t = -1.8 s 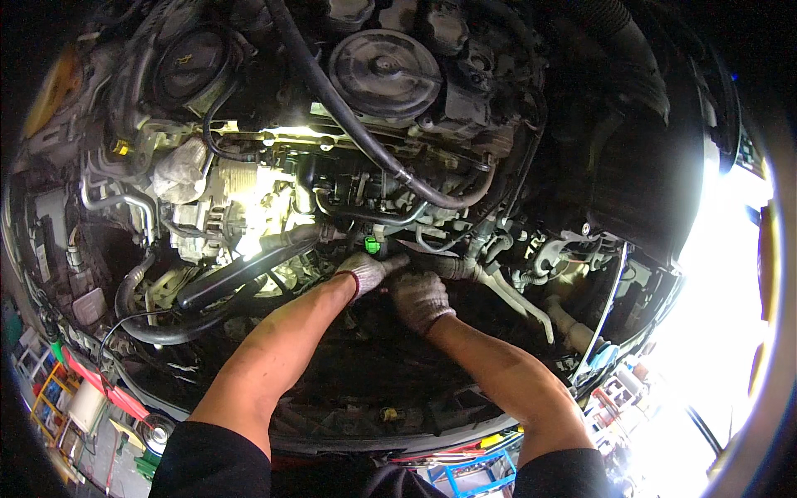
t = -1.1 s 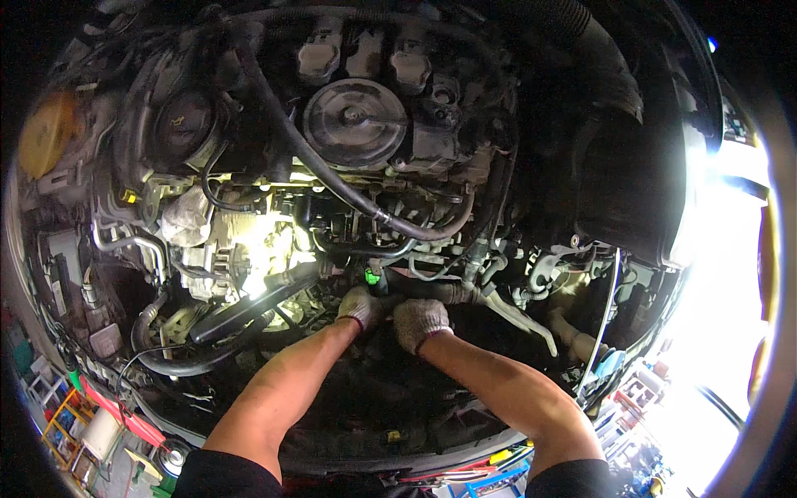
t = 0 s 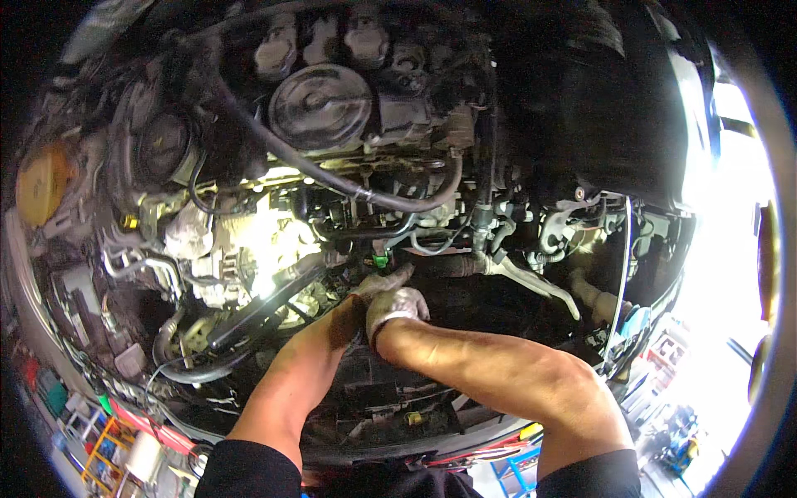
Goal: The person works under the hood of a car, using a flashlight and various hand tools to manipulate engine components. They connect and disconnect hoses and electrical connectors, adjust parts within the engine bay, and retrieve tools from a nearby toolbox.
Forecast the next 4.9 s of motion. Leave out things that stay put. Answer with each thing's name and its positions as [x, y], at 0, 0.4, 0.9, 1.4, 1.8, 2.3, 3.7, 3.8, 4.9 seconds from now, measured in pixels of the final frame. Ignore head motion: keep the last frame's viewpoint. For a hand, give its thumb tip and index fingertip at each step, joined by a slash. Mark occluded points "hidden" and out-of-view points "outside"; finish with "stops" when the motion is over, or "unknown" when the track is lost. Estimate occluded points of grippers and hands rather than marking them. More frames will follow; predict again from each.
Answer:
left hand: [410, 270]/[406, 294] [412, 273]/[392, 278] [401, 267]/[377, 278] [404, 264]/[375, 277] [383, 287]/[378, 269] [408, 298]/[412, 286] [399, 231]/[388, 215] [402, 242]/[390, 225] [398, 232]/[404, 203]
right hand: [385, 320]/[390, 314] [427, 309]/[429, 306] [397, 324]/[399, 322] [425, 305]/[425, 305] [393, 307]/[393, 300] [439, 345]/[434, 332] [451, 198]/[455, 188] [451, 195]/[453, 184] [445, 227]/[444, 217]

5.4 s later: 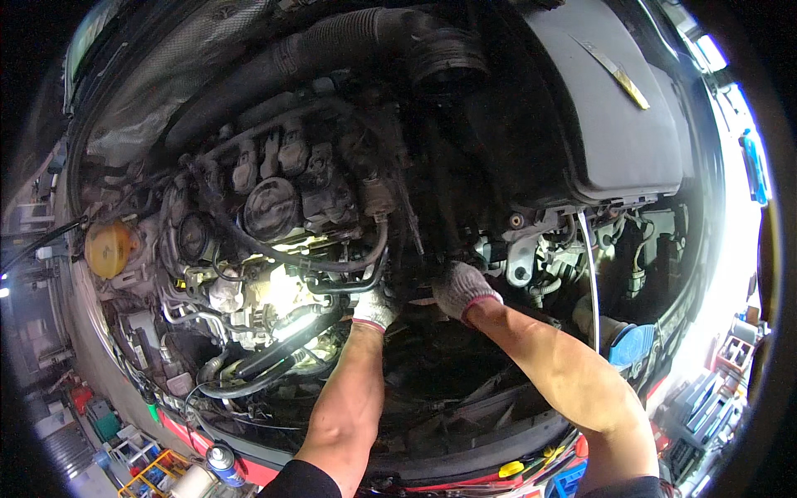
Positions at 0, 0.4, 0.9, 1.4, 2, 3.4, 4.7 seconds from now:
left hand: [392, 270]/[401, 250] [379, 257]/[401, 246] [395, 268]/[401, 248] [374, 259]/[382, 253] [407, 260]/[397, 237] [400, 267]/[392, 249] [411, 270]/[406, 250]
right hand: [428, 294]/[437, 287] [435, 282]/[439, 282] [435, 276]/[441, 276] [427, 208]/[432, 196] [435, 248]/[433, 230] [433, 303]/[445, 263] [437, 234]/[449, 221]

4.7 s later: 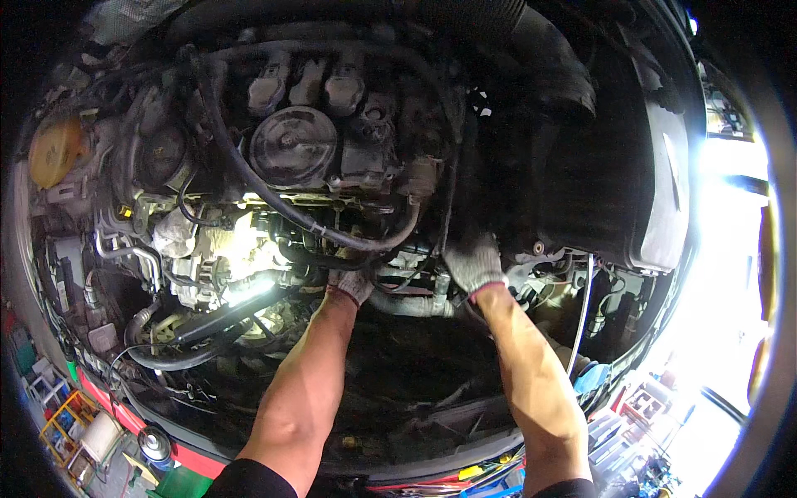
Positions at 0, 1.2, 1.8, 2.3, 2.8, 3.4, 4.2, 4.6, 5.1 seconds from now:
left hand: [381, 253]/[379, 231] [434, 266]/[429, 251] [440, 276]/[437, 259] [429, 266]/[425, 253] [430, 265]/[423, 244] [408, 233]/[422, 239] [422, 264]/[422, 260] [423, 247]/[426, 249] [422, 239]/[436, 252]
right hand: [435, 228]/[445, 217] [445, 235]/[443, 222] [442, 239]/[450, 219] [434, 241]/[437, 227] [430, 282]/[434, 260] [435, 252]/[440, 240] [458, 202]/[465, 203] [464, 183]/[467, 175] [459, 219]/[462, 212]

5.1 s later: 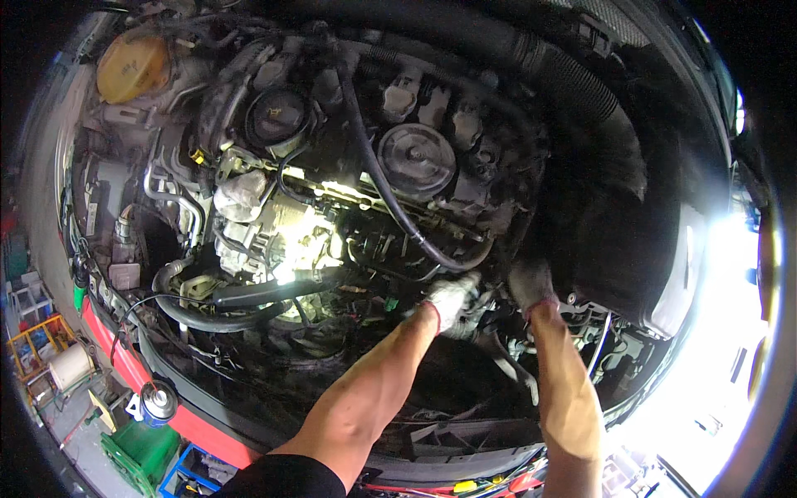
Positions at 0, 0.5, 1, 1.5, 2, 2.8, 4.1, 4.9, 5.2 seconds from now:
blue aerosol spray can: [158, 405] [158, 405] [158, 405] [158, 405] [158, 405] [158, 405] [158, 405] [168, 377] [115, 345]
ratchet wrench with black handle: hidden [458, 350] [492, 437] [458, 478] [445, 478] [447, 491] outside stops
left hand: [472, 272]/[478, 287] [458, 336]/[457, 339] [328, 296]/[331, 269] [304, 398]/[294, 370] [299, 406]/[293, 377] [301, 414]/[294, 391] [300, 415]/[298, 402] [180, 403]/[147, 359] [135, 376]/[99, 334]
right hand: [510, 263]/[513, 258] [484, 336]/[476, 335] [517, 462]/[495, 457] outside/[467, 493] [423, 496]/[452, 493] outside [386, 420]/[399, 415] [394, 416]/[408, 409] [393, 414]/[407, 408]

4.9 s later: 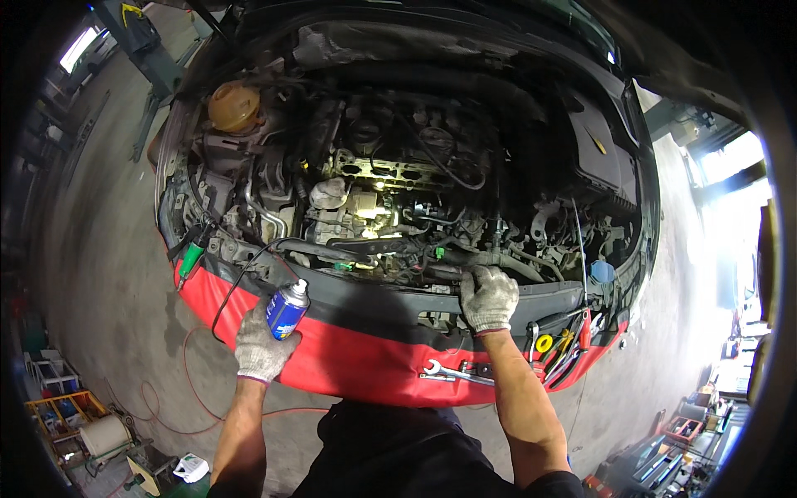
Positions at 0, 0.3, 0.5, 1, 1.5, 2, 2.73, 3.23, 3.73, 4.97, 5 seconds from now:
blue aerosol spray can: [286, 310] [237, 284] [203, 274] [211, 260] [217, 268] [222, 273] [219, 285] stops
left hand: [294, 336]/[265, 299] [254, 311]/[216, 281] [222, 299]/[186, 274] [221, 285]/[189, 251] [226, 295]/[191, 260] [234, 303]/[195, 266] [298, 288]/[290, 270] [353, 262]/[339, 242] [353, 255]/[338, 246] [319, 233]/[336, 226] [321, 236]/[337, 229]

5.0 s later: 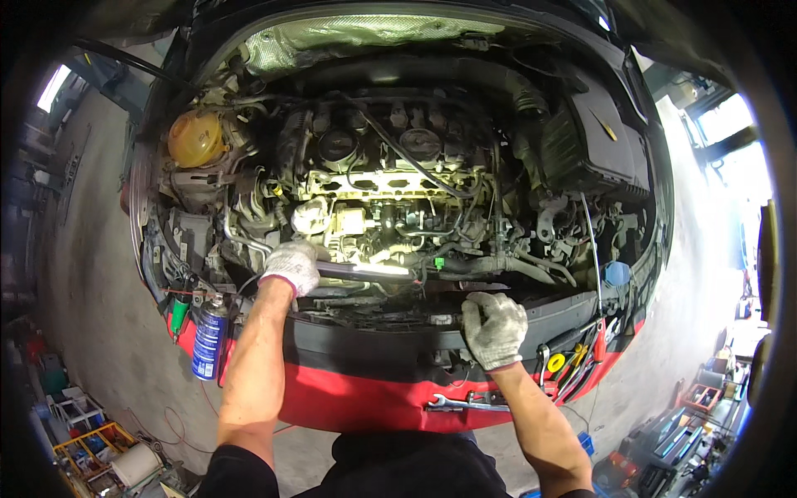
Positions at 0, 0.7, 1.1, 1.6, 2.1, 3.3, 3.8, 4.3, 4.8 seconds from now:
black LED bar work light: [357, 271] [343, 245] [342, 251] [347, 247] [341, 244] [358, 267] [337, 269] [389, 274] [377, 284]
left hand: [306, 272]/[324, 258] [304, 267]/[301, 246] [302, 271]/[302, 254] [304, 265]/[304, 248] [304, 263]/[300, 246] [331, 279]/[326, 269] [387, 256]/[377, 244] [379, 268]/[372, 269] [390, 267]/[381, 267]
right hand: [470, 304]/[475, 300] [420, 241]/[432, 233] [433, 246]/[432, 243] [423, 252]/[424, 246] [415, 245]/[422, 233] [435, 232]/[435, 238] [435, 230]/[430, 237] [422, 242]/[424, 246] [432, 242]/[431, 252]

